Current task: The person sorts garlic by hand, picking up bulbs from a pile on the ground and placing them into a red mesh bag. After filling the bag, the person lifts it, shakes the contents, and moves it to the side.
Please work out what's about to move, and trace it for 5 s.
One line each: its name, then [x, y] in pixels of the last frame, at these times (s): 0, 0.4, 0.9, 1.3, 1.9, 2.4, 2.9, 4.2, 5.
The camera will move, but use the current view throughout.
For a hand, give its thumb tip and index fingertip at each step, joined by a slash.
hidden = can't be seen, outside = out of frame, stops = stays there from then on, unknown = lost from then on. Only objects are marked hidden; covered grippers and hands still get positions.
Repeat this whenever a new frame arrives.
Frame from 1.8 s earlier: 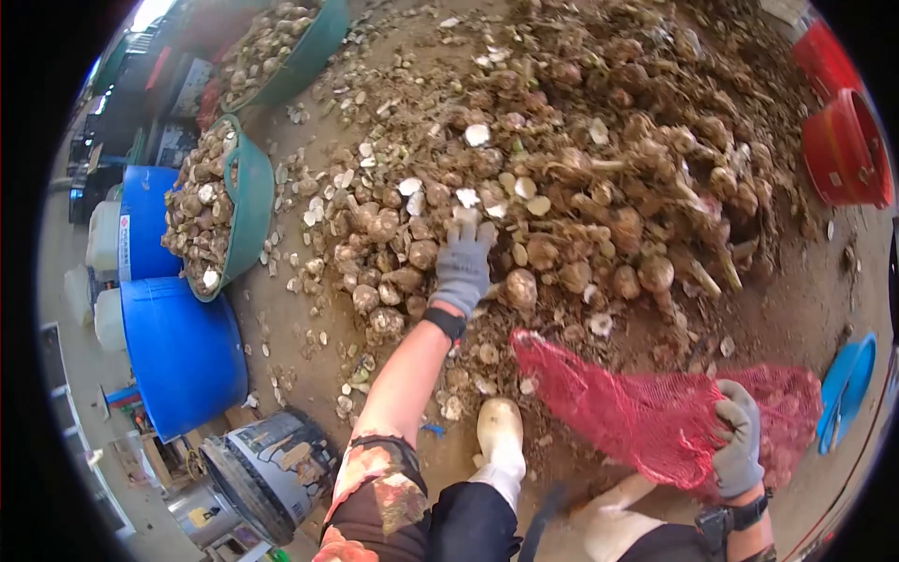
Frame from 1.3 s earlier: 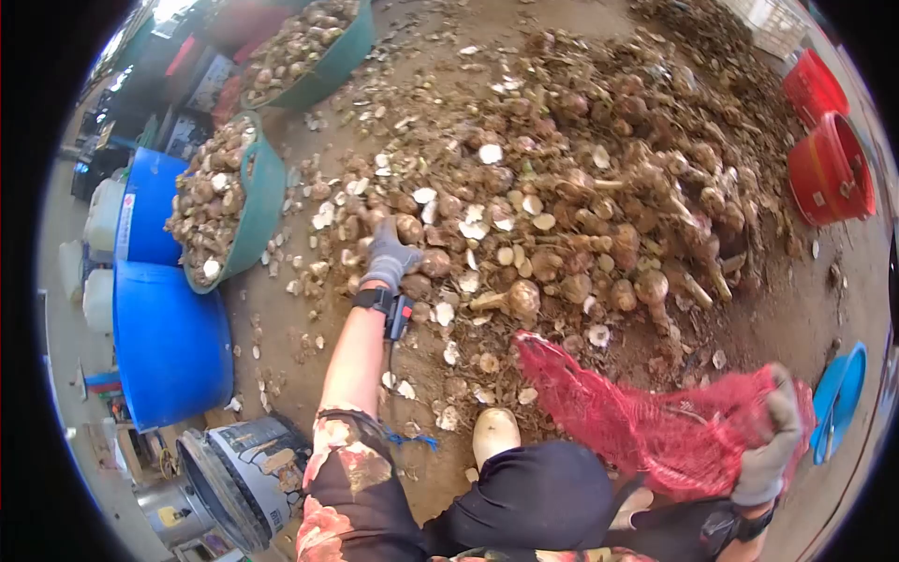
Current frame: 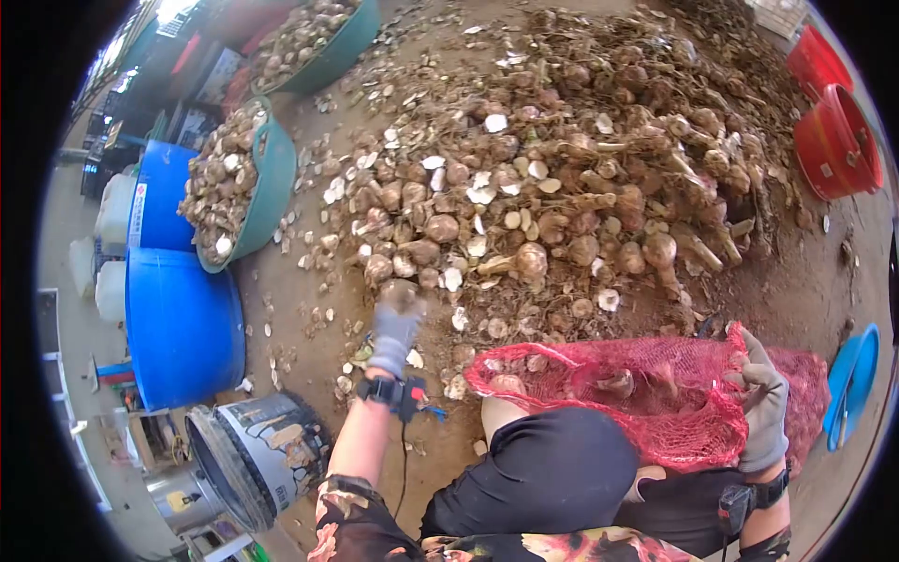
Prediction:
red mesh bag: [657, 398] [638, 394] [635, 390] [649, 397] [652, 391] [694, 397] [703, 389] [695, 376] [691, 379]
handful of garlic bulbs: hidden hidden hidden [376, 262] [442, 239] [586, 296] hidden hidden hidden
left hand: [422, 306]/[409, 289] [402, 274]/[374, 261] [424, 278]/[398, 245] [400, 267]/[395, 265] [450, 256]/[435, 240] [584, 309]/[609, 307] [501, 284]/[497, 269] [428, 233]/[419, 201] [415, 228]/[399, 189]
right hand: [750, 369]/[748, 328] [750, 352]/[742, 316] [755, 339]/[750, 305] [781, 366]/[775, 322] [783, 360]/[774, 314] [801, 370]/[794, 325] [782, 374]/[771, 327] [785, 365]/[784, 319] [790, 378]/[785, 333]

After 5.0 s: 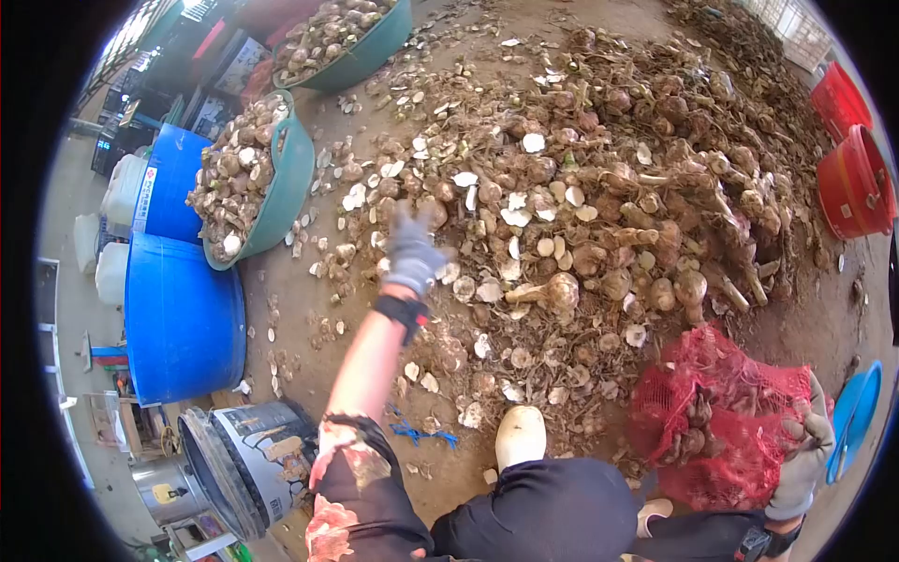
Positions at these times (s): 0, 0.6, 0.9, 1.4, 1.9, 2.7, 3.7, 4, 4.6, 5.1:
red mesh bag: [719, 421] [711, 415] [721, 423] [733, 430] [774, 438] [763, 419] [734, 412] [731, 403] [743, 384] [756, 380]
handful of garlic bulbs: [421, 214] [423, 238] [726, 406] hidden hidden hidden hidden hidden hidden hidden
bunch of garlic with stems: hidden hidden hidden hidden hidden hidden hidden [598, 191] [572, 91] [571, 91]
left hand: [444, 248]/[430, 204] [438, 263]/[427, 225] [615, 378]/[626, 286] [429, 301]/[413, 269] [743, 397]/[750, 378] [666, 454]/[673, 455] [633, 207]/[629, 173] [617, 199]/[599, 173] [582, 99]/[565, 87] [577, 71]/[577, 79]
right hand: [811, 422]/[809, 378] [798, 407]/[802, 371] [818, 424]/[818, 382] [819, 445]/[821, 406] [832, 431]/[828, 400] [846, 399]/[850, 381] [824, 404]/[826, 377] [822, 399]/[823, 371] [825, 413]/[825, 389] [821, 423]/[821, 398]

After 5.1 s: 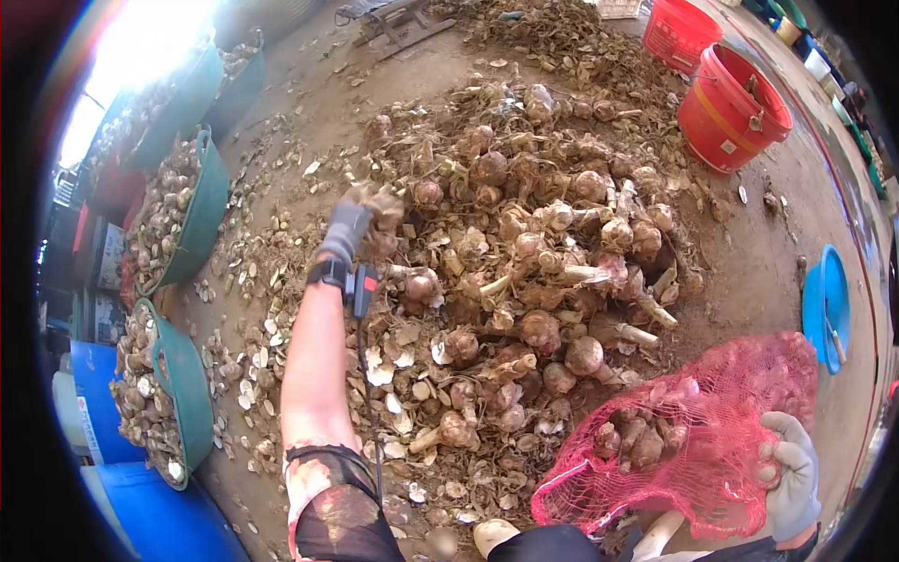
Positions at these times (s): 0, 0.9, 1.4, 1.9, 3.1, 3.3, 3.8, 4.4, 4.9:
red mesh bag: [684, 443] [694, 465] [714, 488] [673, 488] [671, 505] [669, 509] [672, 507] [675, 504] [687, 502]
bunch of garlic with stems: [377, 208] [394, 220] [668, 465] hidden hidden hidden hidden hidden hidden
bunch of garlic with stems: hidden hidden hidden [348, 290] [362, 389] [532, 479] hidden hidden hidden
bunch of garlic with stems: hidden hidden hidden hidden hidden hidden hidden [451, 346] [401, 333]
left hand: [372, 184]/[379, 188] [406, 243]/[389, 214] [665, 446]/[679, 432] [385, 323]/[376, 300] [352, 416]/[339, 387] [528, 522]/[544, 472] [368, 408]/[352, 393] [456, 375]/[446, 328] [424, 355]/[409, 345]
right hand: [779, 448]/[773, 418] [781, 453]/[771, 426] [806, 462]/[805, 411] [803, 443]/[798, 412] [790, 453]/[784, 428] [790, 449]/[785, 422] [802, 455]/[796, 428] [790, 458]/[782, 431] [794, 463]/[787, 437]

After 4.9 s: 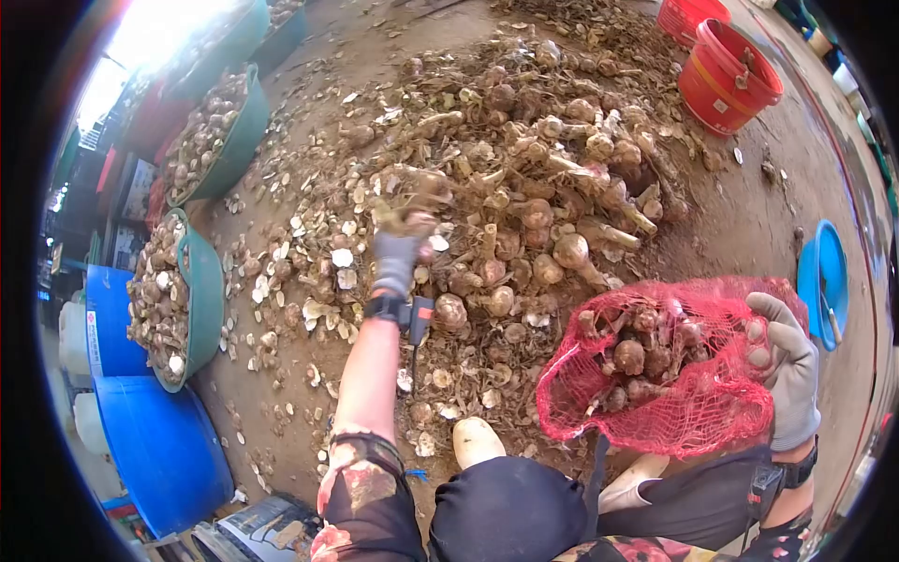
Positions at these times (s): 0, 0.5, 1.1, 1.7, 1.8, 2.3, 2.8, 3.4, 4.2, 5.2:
red mesh bag: [663, 362] [668, 355] [688, 358] [692, 352] [696, 352] [707, 351] [715, 343] [699, 354] [705, 351] [705, 344]
bunch of garlic with stems: [413, 204] [659, 384] hidden hidden hidden hidden hidden hidden hidden hidden
garlic bulb with stem: hidden hidden [487, 181] [630, 316] stops
bunch of garlic with stems: hidden hidden hidden hidden hidden hidden [551, 157] [484, 174] [666, 359] hidden
left hand: [430, 223]/[418, 217] [582, 288]/[568, 244] [495, 202]/[497, 169] [545, 243]/[535, 225] [541, 238]/[530, 220] [576, 181]/[572, 126] [547, 187]/[563, 148] [465, 160]/[471, 152] [624, 376]/[648, 322] [425, 231]/[420, 222]
right hand: [774, 324]/[760, 299] [777, 310]/[765, 281] [778, 324]/[763, 293] [781, 323]/[767, 292] [781, 320]/[767, 290] [785, 321]/[770, 296] [787, 323]/[773, 301] [782, 323]/[767, 300] [784, 312]/[772, 286] [799, 324]/[786, 295]

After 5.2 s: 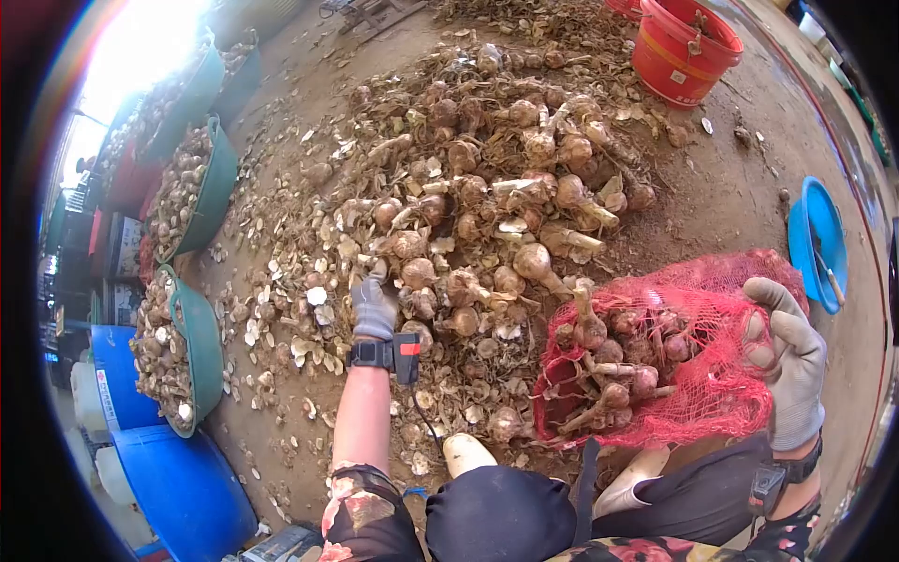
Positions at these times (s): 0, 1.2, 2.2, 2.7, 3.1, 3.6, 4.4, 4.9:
red mesh bag: [663, 351] [647, 358] [604, 367] [603, 364] [604, 362] [602, 360] [609, 361] [639, 360]
handful of garlic bulbs: hidden hidden [306, 305] [570, 389] hidden hidden hidden hidden
handful of garlic bulbs: hidden hidden hidden hidden hidden [227, 320] [279, 322] hidden
left hand: [382, 263]/[377, 254] [436, 335]/[428, 296] [309, 306]/[297, 299] [381, 346]/[357, 307] [296, 298]/[277, 288] [243, 312]/[241, 314] [298, 317]/[291, 309] [280, 371]/[262, 363]
right hand: [776, 316]/[758, 283] [769, 306]/[751, 280] [717, 279]/[699, 260] [726, 271]/[707, 238] [719, 261]/[706, 234] [673, 250]/[667, 231] [675, 267]/[675, 236] [732, 304]/[730, 270]

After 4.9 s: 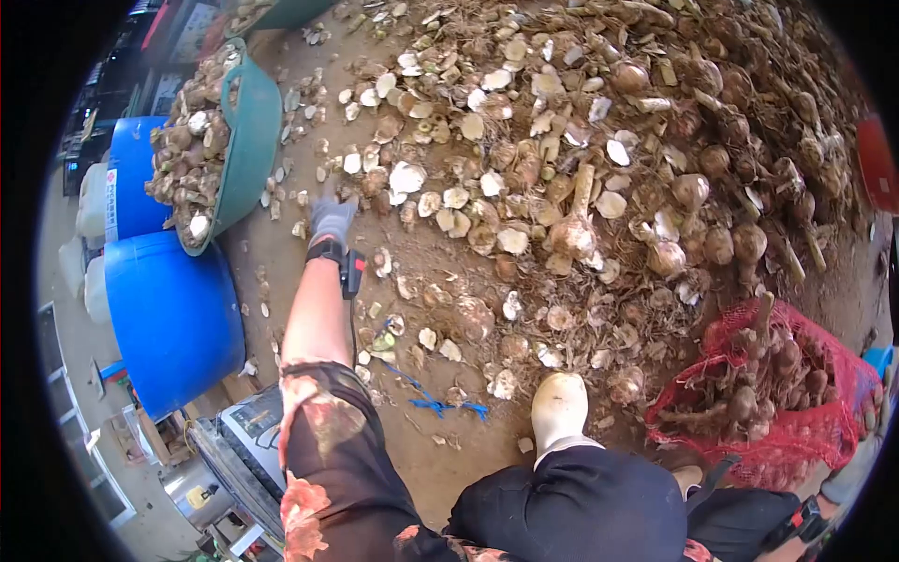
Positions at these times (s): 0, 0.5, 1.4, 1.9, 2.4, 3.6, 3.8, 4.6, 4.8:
red mesh bag: [766, 398] [770, 399] [823, 429] [846, 421] [837, 438] hidden hidden hidden hidden
left hand: [356, 201]/[331, 182] [476, 331]/[460, 295] [701, 323]/[730, 290] [698, 379]/[704, 340] [744, 383]/[731, 378] unknown
right hand: [849, 417]/[859, 389] [870, 414]/[883, 384] unknown

